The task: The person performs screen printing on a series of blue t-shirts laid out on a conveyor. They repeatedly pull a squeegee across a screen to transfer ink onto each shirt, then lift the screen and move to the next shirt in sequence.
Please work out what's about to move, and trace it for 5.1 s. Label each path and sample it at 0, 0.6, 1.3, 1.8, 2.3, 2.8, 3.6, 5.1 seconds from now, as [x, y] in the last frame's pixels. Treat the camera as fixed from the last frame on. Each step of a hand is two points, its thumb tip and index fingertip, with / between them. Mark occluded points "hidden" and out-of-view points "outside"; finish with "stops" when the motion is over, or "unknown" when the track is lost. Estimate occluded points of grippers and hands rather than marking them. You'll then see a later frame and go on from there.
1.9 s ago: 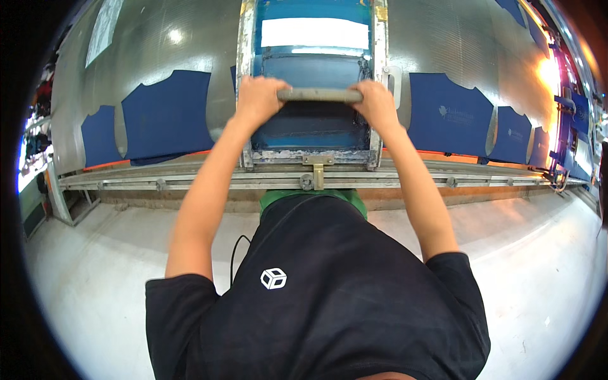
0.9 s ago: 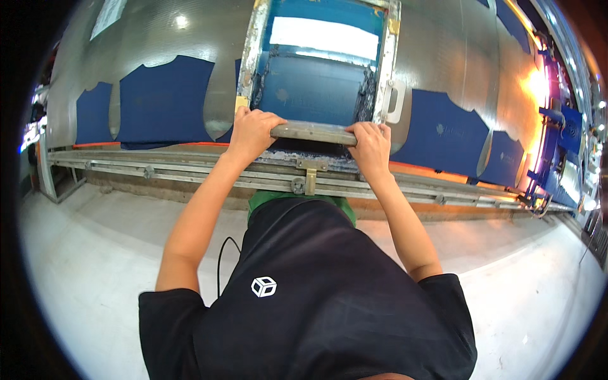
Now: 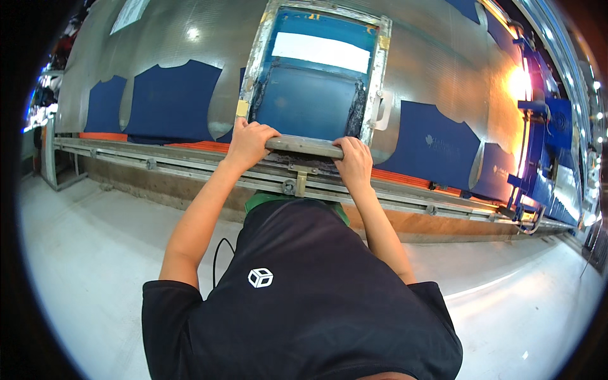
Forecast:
wooden-handled squeegee: [304, 148] [292, 146] [273, 169] [269, 177] [261, 184] [252, 184] [245, 156] [228, 114]
metal screen printing frame with blue mesh: [314, 84] [314, 84] [314, 84] [314, 84] [314, 84] [314, 84] [314, 84] [236, 108]
left hand: [268, 150]/[276, 136] [256, 152]/[263, 138] [246, 177]/[248, 167] [240, 181]/[243, 170] [230, 186]/[235, 175] [226, 189]/[227, 176] [243, 165]/[224, 148] [212, 125]/[212, 110]
right hand: [335, 158]/[338, 144] [533, 263]/[572, 251] [493, 279]/[499, 276] [475, 233]/[474, 232] [265, 143]/[254, 134] [250, 152]/[249, 142] [243, 163]/[270, 155] [291, 113]/[299, 107]

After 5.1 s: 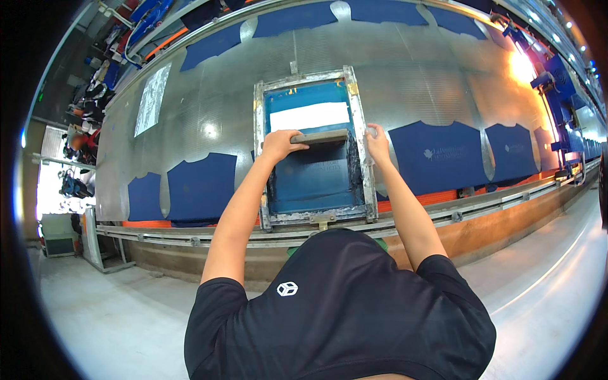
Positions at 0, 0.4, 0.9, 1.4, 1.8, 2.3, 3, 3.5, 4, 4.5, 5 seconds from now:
wooden-handled squeegee: [316, 139] [317, 199] [300, 209] [234, 188] [245, 181] [200, 179] [140, 174] [213, 153] [224, 147] [209, 253] [209, 154]
metal screen printing frame with blue mesh: [312, 144] [308, 143] [304, 146] [298, 149] [294, 149] [296, 156] [269, 151] [267, 156] [256, 166] stops
left hand: [304, 150]/[300, 138] [295, 211]/[304, 196] [277, 228]/[281, 213] [242, 209]/[238, 203] [246, 203]/[238, 197] [215, 202]/[211, 191] [153, 211]/[150, 203] [186, 174]/[186, 162] [197, 163]/[201, 150] [187, 263]/[193, 249] [186, 169]/[188, 158]
right hand: [365, 131]/[369, 126] [360, 125]/[363, 122] [350, 125]/[356, 119] [340, 127]/[348, 120] [335, 128]/[344, 119] [338, 130]/[339, 125] [312, 123]/[312, 120] [302, 135]/[306, 125] [253, 150]/[253, 134] [254, 268]/[237, 247] [234, 152]/[239, 137]

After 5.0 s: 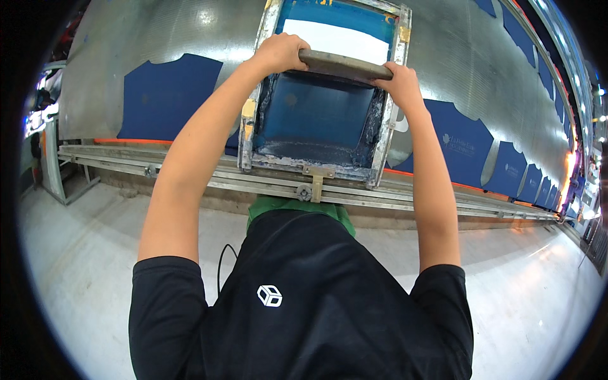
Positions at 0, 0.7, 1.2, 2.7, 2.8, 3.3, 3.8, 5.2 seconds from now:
wooden-handled squeegee: [342, 68] [331, 67] [300, 148] [253, 164] [251, 161] [273, 148] [263, 100] [232, 121]
metal screen printing frame with blue mesh: [326, 84] [326, 84] [326, 84] [284, 70] [271, 68] [289, 56] [279, 70] [219, 86]
left hand: [302, 70]/[304, 59] [289, 70]/[292, 57] [268, 151]/[268, 135] [229, 178]/[236, 159] [222, 172]/[224, 154] [237, 156]/[248, 142] [220, 112]/[229, 95] [191, 133]/[197, 116]
right hand: [376, 82]/[382, 71] [363, 82]/[368, 70] [334, 158]/[335, 140] [365, 70]/[362, 67] [357, 70]/[355, 67] [375, 74]/[372, 70] [364, 83]/[367, 73] [276, 137]/[279, 119]

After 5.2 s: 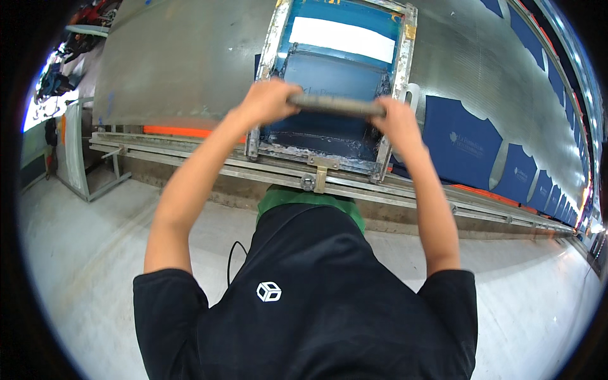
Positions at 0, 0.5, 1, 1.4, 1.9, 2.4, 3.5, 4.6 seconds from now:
wooden-handled squeegee: [334, 105] [325, 123] [338, 56] [304, 150] [301, 118] [308, 60] [98, 128] [107, 254]
metal screen printing frame with blue mesh: [334, 76] [334, 76] [334, 76] [334, 76] [334, 76] [334, 76] [177, 108] [73, 177]
left hand: [291, 112]/[296, 98] [288, 119]/[291, 110] [300, 59]/[299, 46] [268, 147]/[274, 134] [298, 131]/[282, 111] [289, 68]/[282, 50] [112, 167]/[112, 143] [116, 289]/[114, 249]
right hand: [373, 122]/[376, 108] [359, 131]/[363, 119] [366, 71]/[374, 61] [346, 159]/[342, 143] [306, 124]/[332, 116] [386, 75]/[391, 74] [353, 36]/[356, 9] outside

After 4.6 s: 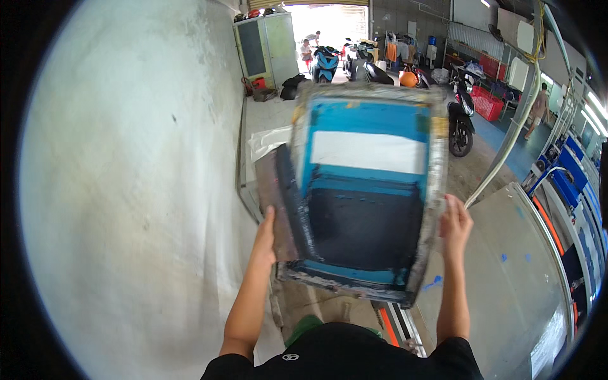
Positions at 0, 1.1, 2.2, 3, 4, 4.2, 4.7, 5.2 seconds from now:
wooden-handled squeegee: [287, 204] [545, 273] [564, 185] [590, 187] hidden hidden hidden hidden
metal screen printing frame with blue mesh: [366, 190] [573, 265] [586, 196] hidden hidden hidden hidden hidden
left hand: [267, 206]/[283, 209] [547, 272]/[540, 279] [563, 181]/[562, 188] [590, 183]/[589, 191] unknown

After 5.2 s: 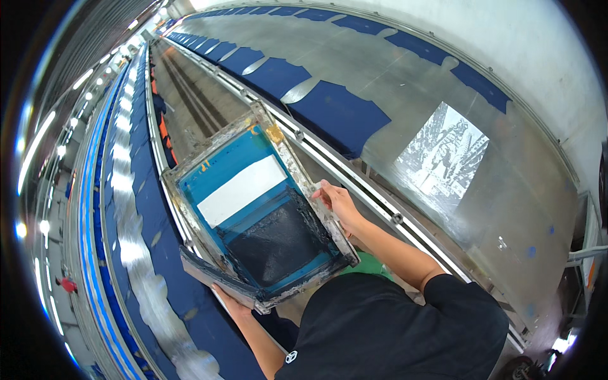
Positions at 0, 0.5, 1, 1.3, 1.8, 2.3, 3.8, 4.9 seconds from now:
wooden-handled squeegee: [228, 263] [200, 173] [320, 77] [327, 85] [332, 84] [333, 98] [369, 121] [357, 128]
metal screen printing frame with blue mesh: [260, 211] [264, 112] [361, 87] [367, 96] [367, 104] [372, 108] [379, 104] [379, 104]
right hand: [323, 182]/[314, 200] [314, 95]/[310, 97] [419, 109]/[423, 110] [420, 130]/[424, 131] [408, 122]/[420, 125] [412, 123]/[420, 127] [386, 136]/[389, 129] [376, 141]/[380, 134]

